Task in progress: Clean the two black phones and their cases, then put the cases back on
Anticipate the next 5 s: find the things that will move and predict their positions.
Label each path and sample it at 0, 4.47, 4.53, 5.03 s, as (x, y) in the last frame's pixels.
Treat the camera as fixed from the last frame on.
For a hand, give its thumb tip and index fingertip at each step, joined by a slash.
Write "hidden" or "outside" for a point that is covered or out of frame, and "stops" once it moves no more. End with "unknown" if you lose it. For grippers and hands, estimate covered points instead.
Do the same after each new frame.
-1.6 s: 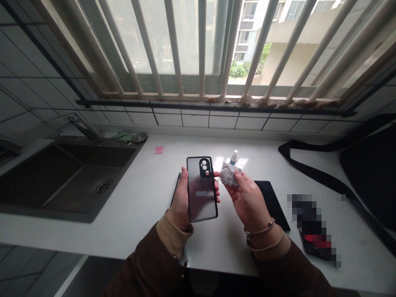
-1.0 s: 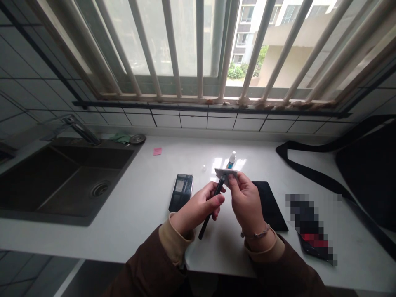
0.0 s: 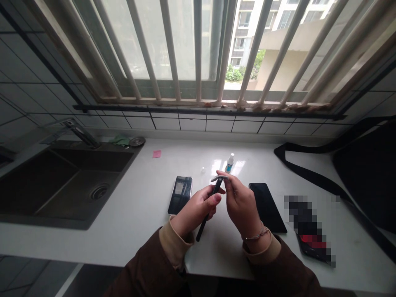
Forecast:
translucent black phone case: (209, 210) (202, 191) (204, 190) (208, 197)
gray cleaning cloth: (220, 177) (227, 202) (225, 193) (234, 176)
left hand: (220, 195)/(224, 195) (197, 174)/(204, 177) (197, 174)/(201, 175) (202, 177)/(203, 179)
right hand: (227, 182)/(218, 173) (229, 188)/(219, 195) (230, 182)/(222, 187) (238, 179)/(234, 170)

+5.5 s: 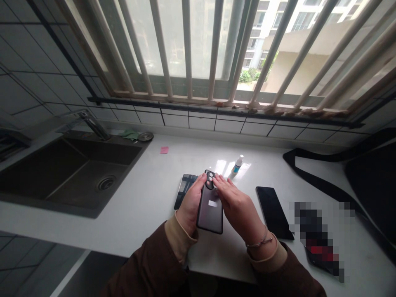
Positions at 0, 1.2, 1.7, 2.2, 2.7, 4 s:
translucent black phone case: (211, 203) (215, 211) (207, 197) (213, 211) (210, 208) (213, 211)
gray cleaning cloth: (215, 184) (222, 178) (204, 205) (218, 180) (212, 188) (238, 180)
left hand: (207, 172)/(214, 172) (215, 177)/(224, 172) (199, 171)/(206, 167) (211, 175)/(223, 172) (206, 173)/(217, 168) (213, 176)/(224, 174)
right hand: (221, 193)/(210, 180) (228, 188)/(221, 174) (213, 210)/(198, 204) (227, 193)/(218, 177) (221, 198)/(207, 187) (243, 181)/(238, 172)

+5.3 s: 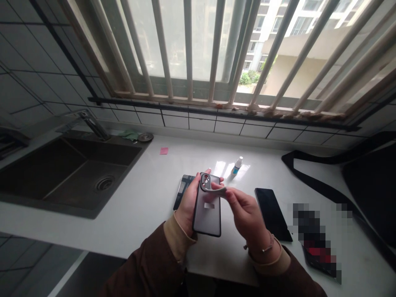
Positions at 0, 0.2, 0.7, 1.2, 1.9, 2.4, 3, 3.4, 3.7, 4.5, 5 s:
translucent black phone case: (209, 205) (210, 207) (210, 209) (208, 208) (212, 217) (207, 222) (198, 198) (195, 203) (205, 219) (196, 214) (212, 230)
gray cleaning cloth: (215, 191) (241, 182) (240, 179) (212, 189) (228, 181) (211, 193) (195, 223) (210, 232) (262, 203) (198, 248) (223, 221)
left hand: (202, 173)/(212, 170) (203, 173)/(216, 170) (207, 174)/(220, 171) (204, 174)/(214, 169) (216, 180)/(233, 186) (211, 178)/(227, 178) (194, 173)/(205, 170) (193, 172)/(205, 170) (207, 174)/(223, 176) (200, 173)/(213, 174) (221, 183)/(220, 183)
right hand: (226, 193)/(215, 186) (251, 175)/(242, 171) (245, 179)/(243, 175) (223, 197)/(207, 187) (230, 186)/(227, 177) (216, 202)/(206, 191) (208, 240)/(187, 235) (222, 245)/(203, 238) (267, 203)/(256, 189) (208, 263)/(190, 256) (231, 223)/(218, 220)

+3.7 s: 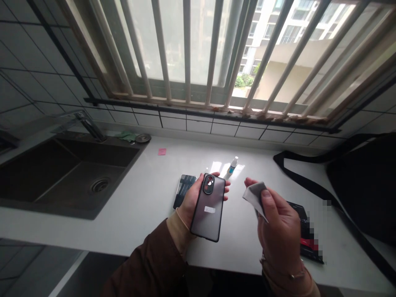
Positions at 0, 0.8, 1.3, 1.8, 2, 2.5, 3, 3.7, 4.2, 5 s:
translucent black phone case: (209, 207) (198, 206) (215, 218) (228, 207) (239, 209) stops
gray cleaning cloth: (255, 197) (198, 241) (221, 215) (223, 198) (219, 198) (216, 195) (249, 205) (249, 198) (229, 183) (217, 182)
black smartphone: (298, 210) (298, 210) (298, 210) (298, 210) (298, 210) (298, 210) (298, 210) (268, 204) (276, 196) (233, 186)
left hand: (205, 173)/(220, 175) (198, 173)/(210, 173) (218, 181)/(218, 181) (221, 188)/(218, 177) (215, 190)/(218, 182) (212, 195)/(218, 186) (217, 187)/(220, 183) (222, 188)/(222, 191) (216, 178)/(231, 178) (218, 180)/(215, 174)
right hand: (260, 197)/(250, 185) (208, 254)/(192, 248) (228, 216)/(216, 215) (224, 193)/(220, 199) (220, 194)/(215, 197) (221, 197)/(216, 199) (255, 198)/(252, 198) (256, 193)/(253, 191) (234, 176)/(228, 174) (230, 171)/(225, 174)

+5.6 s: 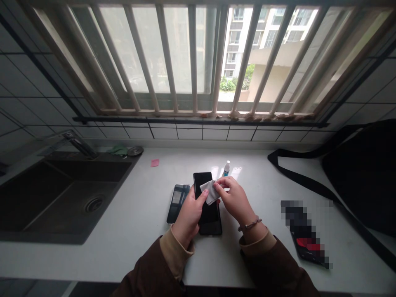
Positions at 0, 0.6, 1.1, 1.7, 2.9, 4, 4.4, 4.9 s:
gray cleaning cloth: (210, 191) (210, 192) (229, 174) (198, 193) (197, 191) (208, 183) (196, 205) (230, 183)
black smartphone: (207, 203) (208, 203) (209, 201) (198, 195) (201, 194) (206, 197) (195, 190) (202, 191)
left hand: (211, 189)/(208, 183) (211, 190)/(209, 183) (201, 185)/(221, 192) (193, 183)/(208, 182) (193, 183)/(206, 183) (200, 186)/(209, 183) (186, 183)/(200, 180) (194, 183)/(206, 182)
right hand: (215, 183)/(216, 186) (213, 184)/(212, 192) (231, 174)/(230, 169) (204, 204)/(190, 197) (204, 202)/(191, 196) (213, 191)/(205, 187) (208, 209)/(197, 211) (237, 177)/(232, 177)

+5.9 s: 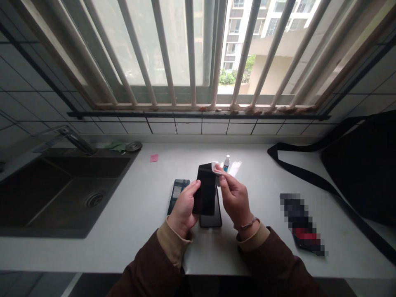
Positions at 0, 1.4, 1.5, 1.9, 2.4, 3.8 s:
gray cleaning cloth: (217, 171) (223, 171) (220, 171) (217, 173) (191, 197) (194, 198)
black smartphone: (205, 190) (211, 195) (211, 197) (209, 200) (199, 179) (168, 183)
left hand: (202, 182)/(206, 179) (209, 184)/(220, 189) (209, 184)/(220, 193) (210, 185)/(220, 186) (196, 177)/(205, 188) (180, 175)/(171, 176)
right hand: (220, 180)/(214, 171) (226, 176)/(220, 168) (223, 178)/(217, 169) (223, 182)/(215, 172) (201, 214)/(187, 211) (205, 196)/(195, 187)

